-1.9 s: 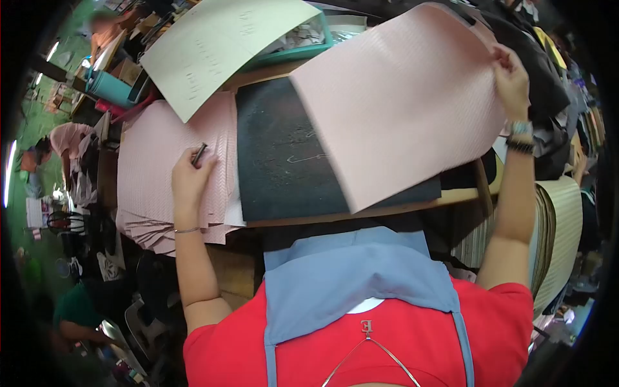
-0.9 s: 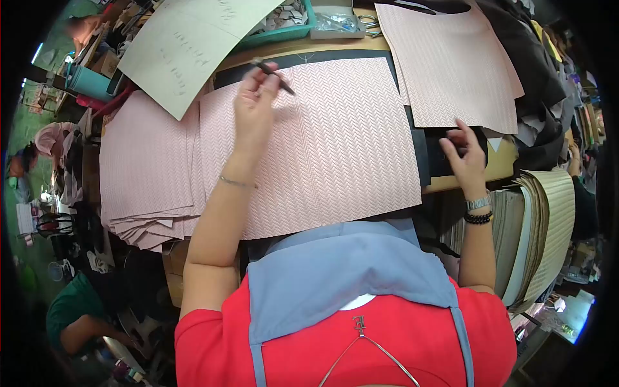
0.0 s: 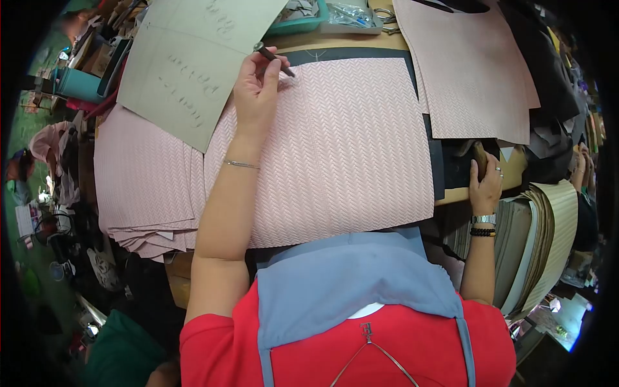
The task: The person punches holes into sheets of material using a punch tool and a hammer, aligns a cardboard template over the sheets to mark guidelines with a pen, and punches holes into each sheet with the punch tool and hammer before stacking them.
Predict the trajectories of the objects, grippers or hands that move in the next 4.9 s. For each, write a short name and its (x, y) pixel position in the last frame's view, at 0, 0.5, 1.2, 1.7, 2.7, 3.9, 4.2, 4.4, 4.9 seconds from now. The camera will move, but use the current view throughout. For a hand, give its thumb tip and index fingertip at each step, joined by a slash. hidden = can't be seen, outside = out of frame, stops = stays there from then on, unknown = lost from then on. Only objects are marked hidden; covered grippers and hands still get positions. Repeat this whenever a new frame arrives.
metal punch tool: (275, 60) (172, 156) (199, 114) (300, 61) (305, 63) (312, 61) (312, 60) (312, 61) (193, 71)
wooden-handled hammer: (480, 158) (483, 171) (483, 171) (479, 158) (479, 158) (416, 62) (421, 6) (391, 57) (482, 152)
left hand: (273, 61)/(273, 51) (185, 148)/(180, 154) (204, 124)/(207, 109) (302, 63)/(299, 48) (314, 67)/(301, 54) (319, 69)/(307, 61) (320, 69)/(308, 62) (318, 68)/(307, 63) (191, 62)/(201, 63)
right hand: (475, 161)/(487, 152) (415, 140)/(425, 118) (434, 139)/(444, 123) (474, 154)/(485, 145) (474, 153)/(485, 144) (425, 106)/(428, 73) (407, 46)/(405, 44) (398, 92)/(402, 70) (467, 153)/(478, 139)

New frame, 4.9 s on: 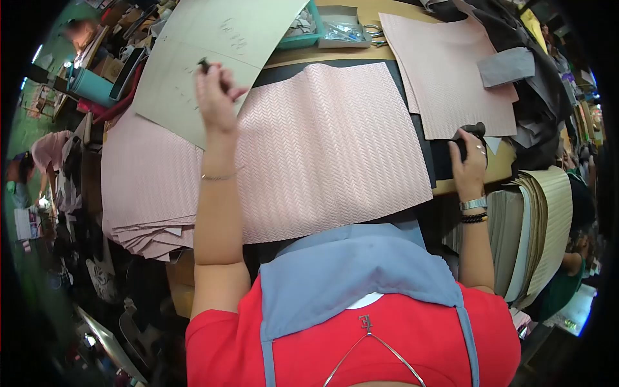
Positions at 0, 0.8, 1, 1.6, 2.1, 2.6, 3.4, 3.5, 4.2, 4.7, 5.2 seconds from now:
metal punch tool: (213, 74) (167, 143) (166, 142) (182, 132) (199, 121) (184, 125) (166, 152) (140, 154) (200, 345) (172, 322) (163, 213)
wooden-handled hammer: (468, 143) (473, 157) stops
cardboard template with handwriting: (211, 53) (211, 53) (211, 53) (244, 55) (376, 97) (374, 59) (300, 91) (229, 127) (192, 292) (212, 284) (194, 301)
pink textured sheet: (321, 150) (323, 152) (327, 143) (450, 73) stops
pink textured sheet: (152, 176) (152, 176) (152, 176) (152, 176) (152, 176) (152, 176) (152, 176) (152, 176) (152, 176) (152, 176) (144, 166)
left hand: (212, 65)/(220, 68) (162, 123)/(166, 122) (156, 126)/(164, 125) (178, 117)/(177, 108) (213, 115)/(214, 110) (205, 130)/(183, 124) (153, 132)/(174, 125) (141, 155)/(152, 144) (198, 341)/(199, 341) (169, 317)/(170, 316) (179, 211)/(162, 205)
right hand: (453, 144)/(461, 131) (390, 131)/(411, 109) (402, 111)/(412, 108) (487, 51)/(488, 40) (464, 124)/(460, 109) (466, 108)/(461, 93) (413, 104)/(406, 86) (376, 97)/(368, 79) (279, 99)/(268, 93) (214, 179)/(208, 167) (184, 159)/(178, 149)

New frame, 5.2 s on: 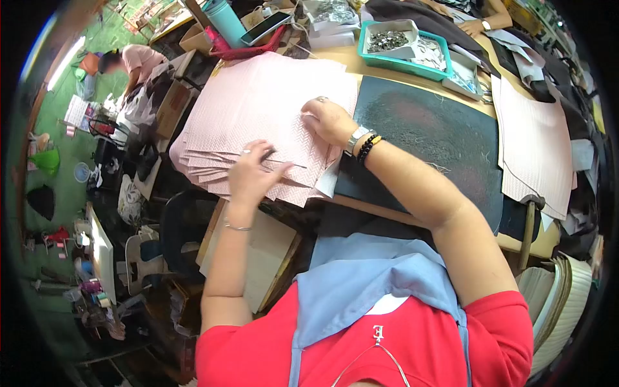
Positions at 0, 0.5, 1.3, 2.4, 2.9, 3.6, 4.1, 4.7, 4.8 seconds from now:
metal punch tool: (266, 155) (305, 146) (396, 83) (430, 89) (433, 90) stops
wooden-handled hammer: (529, 226) (529, 226) (529, 226) (529, 226) (529, 226) (529, 226) (534, 222) (474, 76) (483, 83)
pink textured sheet: (261, 108) (271, 106) (420, 164) (410, 167) stops
left hand: (283, 160)/(269, 148) (320, 143)/(314, 138) (394, 77)/(389, 70) (431, 92)/(431, 81) (435, 94)/(435, 86) stops
right hand: (308, 120)/(305, 110) (319, 93)/(327, 90) (490, 181)/(500, 167) (489, 181)/(493, 174) (481, 177)/(480, 168) (474, 186)/(475, 165) (527, 233)/(533, 234) (462, 111)/(466, 100) (472, 120)/(476, 112)

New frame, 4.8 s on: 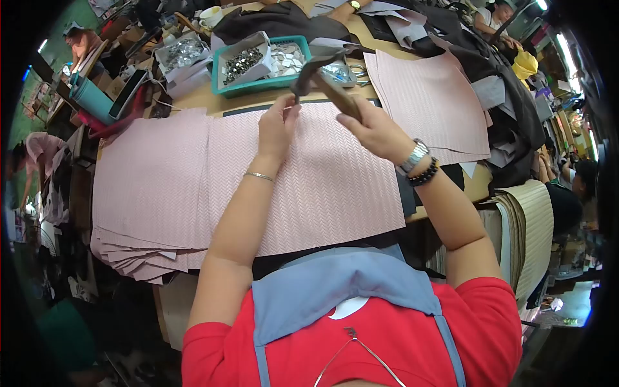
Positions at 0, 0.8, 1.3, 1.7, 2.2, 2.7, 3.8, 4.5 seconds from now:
metal punch tool: (297, 103) (317, 143) (183, 169) (175, 169) (363, 152) (350, 165) (354, 238) (266, 106)
wooden-handled hammer: (331, 87) (443, 184) (443, 184) (443, 184) (443, 184) hidden (439, 176) (380, 170)
pink textured sheet: (308, 180) (308, 180) (300, 173) (411, 111) (434, 112) stops
pink textured sheet: (152, 180) (152, 180) (152, 180) (140, 185) (298, 192) (300, 186) (287, 186) (299, 190)
left hand: (297, 107)/(293, 99) (317, 153)/(311, 143) (201, 176)/(180, 170) (182, 171)/(177, 165) (384, 151)/(375, 155) (378, 180)/(363, 171) (345, 242)/(345, 232) (268, 104)/(265, 97)
right hand: (341, 120)/(346, 108) (372, 165)/(391, 135) (383, 126)/(384, 121) (488, 65)/(494, 57) (438, 81)/(405, 66) (414, 83)/(406, 78) (435, 186)/(447, 176) (382, 191)/(386, 184)

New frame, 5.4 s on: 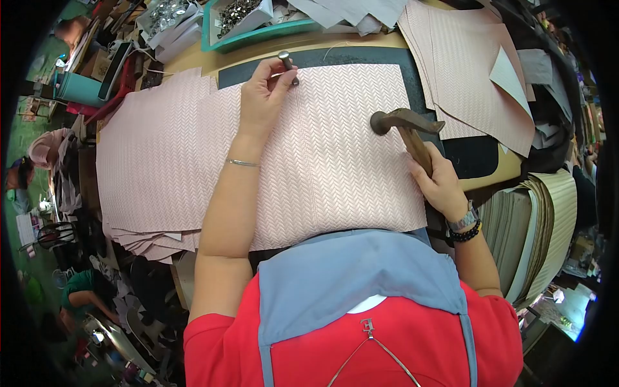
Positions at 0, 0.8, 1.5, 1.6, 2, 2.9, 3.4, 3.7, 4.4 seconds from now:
metal punch tool: (289, 68) (294, 65) (221, 64) (212, 64) (173, 147) (390, 124) (268, 56) (289, 55) (301, 58)
wooden-handled hammer: (412, 141) outside (479, 143) (476, 157) (482, 173) (482, 173) (478, 156) (475, 152) (474, 152)
pink textured sheet: (314, 155) (314, 155) (314, 155) (314, 155) (303, 156) (483, 76) stops
pink textured sheet: (150, 160) (150, 160) (150, 160) (150, 160) (150, 160) (304, 145) (323, 148) stops
left hand: (292, 74)/(290, 64) (298, 74)/(292, 64) (230, 62)/(231, 63) (226, 59)/(224, 63) (184, 142)/(182, 144) (398, 137)/(400, 140) (270, 55)/(268, 47) (293, 58)/(291, 48) (303, 63)/(301, 54)
right hand: (411, 164)/(414, 154) (346, 25)/(349, 11) (474, 152)/(486, 140) (467, 153)/(480, 138) (395, 126)/(396, 101) (401, 157)/(396, 129) (464, 157)/(476, 142) stops

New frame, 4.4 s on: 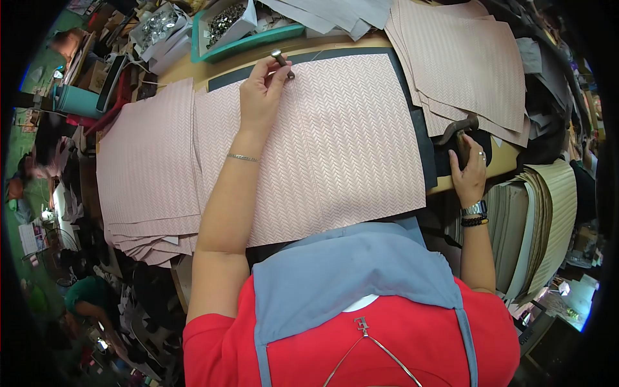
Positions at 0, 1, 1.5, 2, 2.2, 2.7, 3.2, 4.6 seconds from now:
metal punch tool: (283, 64) (288, 60) (287, 61) (210, 75) (169, 136) (173, 148) (332, 130) (284, 68)
wooden-handled hammer: (462, 145) (362, 72) (347, 58) (480, 173) (480, 173) (480, 173) (480, 173) (473, 152)
pink textured sheet: (311, 150) (311, 150) (311, 150) (311, 150) (302, 151) (454, 69) (476, 88) (476, 88)
pink textured sheet: (147, 160) (147, 160) (147, 160) (147, 160) (147, 160) (139, 170) (287, 149) (311, 157)
left hand: (286, 69)/(284, 60) (291, 69)/(287, 60) (289, 71)/(284, 62) (219, 69)/(222, 69) (190, 136)/(174, 137) (181, 148)/(172, 153) (337, 123)/(345, 119) (288, 72)/(284, 61)
right hand: (454, 152)/(467, 136) (378, 92)/(379, 67) (358, 76)/(361, 55) (423, 149)/(435, 128) (386, 143)/(396, 117) (523, 56)/(532, 43) (367, 159)/(366, 131) (466, 151)/(480, 142)

